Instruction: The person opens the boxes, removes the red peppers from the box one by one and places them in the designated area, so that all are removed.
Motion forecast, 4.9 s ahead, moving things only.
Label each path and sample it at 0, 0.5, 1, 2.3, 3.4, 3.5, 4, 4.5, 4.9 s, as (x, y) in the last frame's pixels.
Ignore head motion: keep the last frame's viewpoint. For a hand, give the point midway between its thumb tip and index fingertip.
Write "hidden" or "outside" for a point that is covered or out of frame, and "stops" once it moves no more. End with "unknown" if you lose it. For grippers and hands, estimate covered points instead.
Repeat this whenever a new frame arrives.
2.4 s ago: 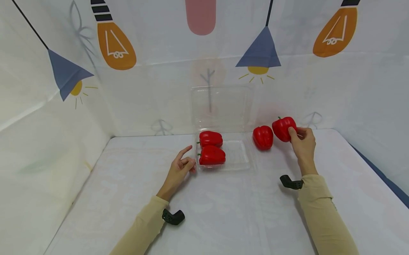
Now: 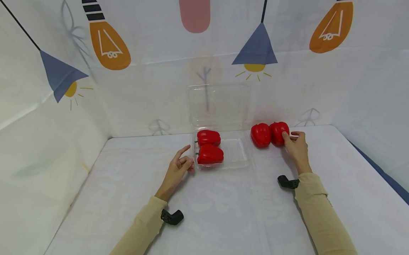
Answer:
right hand: (293, 132) (293, 132) (293, 131) (292, 123) (269, 126) (266, 128) (256, 133) (246, 137) (238, 142)

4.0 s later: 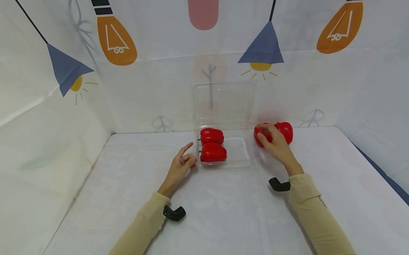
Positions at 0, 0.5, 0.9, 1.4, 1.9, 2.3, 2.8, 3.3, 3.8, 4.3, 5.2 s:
right hand: (260, 133) (250, 136) (242, 141) (233, 146) (226, 148) (220, 150) (215, 153) stops

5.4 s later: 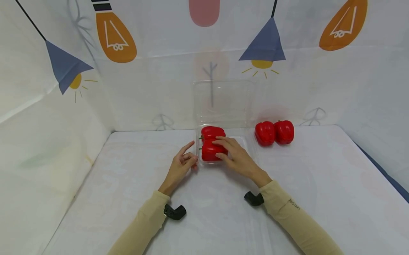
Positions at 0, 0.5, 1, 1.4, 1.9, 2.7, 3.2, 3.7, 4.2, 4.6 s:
red bell pepper: (215, 150) (215, 149) (216, 148) (219, 145) (227, 143) (236, 142) (240, 141) (245, 141) (252, 141) (255, 141)
right hand: (215, 151) (218, 148) (219, 147) (223, 144) (231, 141) (239, 138) (246, 138) (253, 136) (260, 136) (264, 136)

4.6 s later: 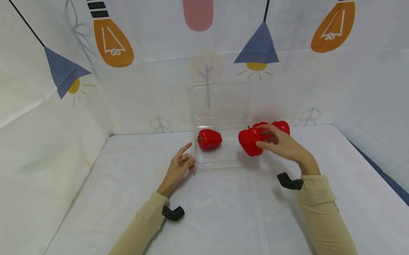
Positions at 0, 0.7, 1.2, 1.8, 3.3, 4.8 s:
red bell pepper: (251, 142) (261, 141) (262, 143) (266, 145) (268, 151) (269, 151)
right hand: (259, 137) (270, 136) (272, 138) (276, 141) (279, 148) (281, 147)

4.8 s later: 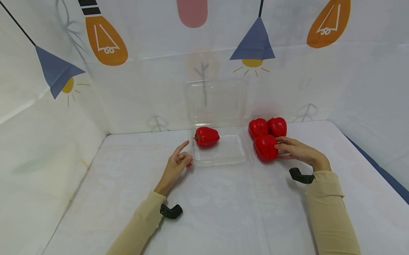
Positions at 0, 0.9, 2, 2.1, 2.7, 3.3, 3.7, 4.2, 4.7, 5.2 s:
right hand: (278, 144) (279, 146) (275, 128) (273, 128) (262, 131) (250, 135) (243, 138) (236, 141) (227, 144) (216, 141)

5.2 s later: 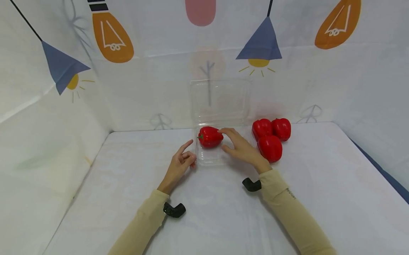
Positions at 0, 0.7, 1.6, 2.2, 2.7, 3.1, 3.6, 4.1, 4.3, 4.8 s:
red bell pepper: (210, 137) (210, 137) (210, 137) (212, 138) (213, 136) (216, 135) (221, 133) (225, 131) (228, 130) (231, 129)
right hand: (221, 141) (210, 136) (208, 137) (210, 138) (212, 136) (215, 135) (222, 132) (227, 131) (229, 129) (234, 127)

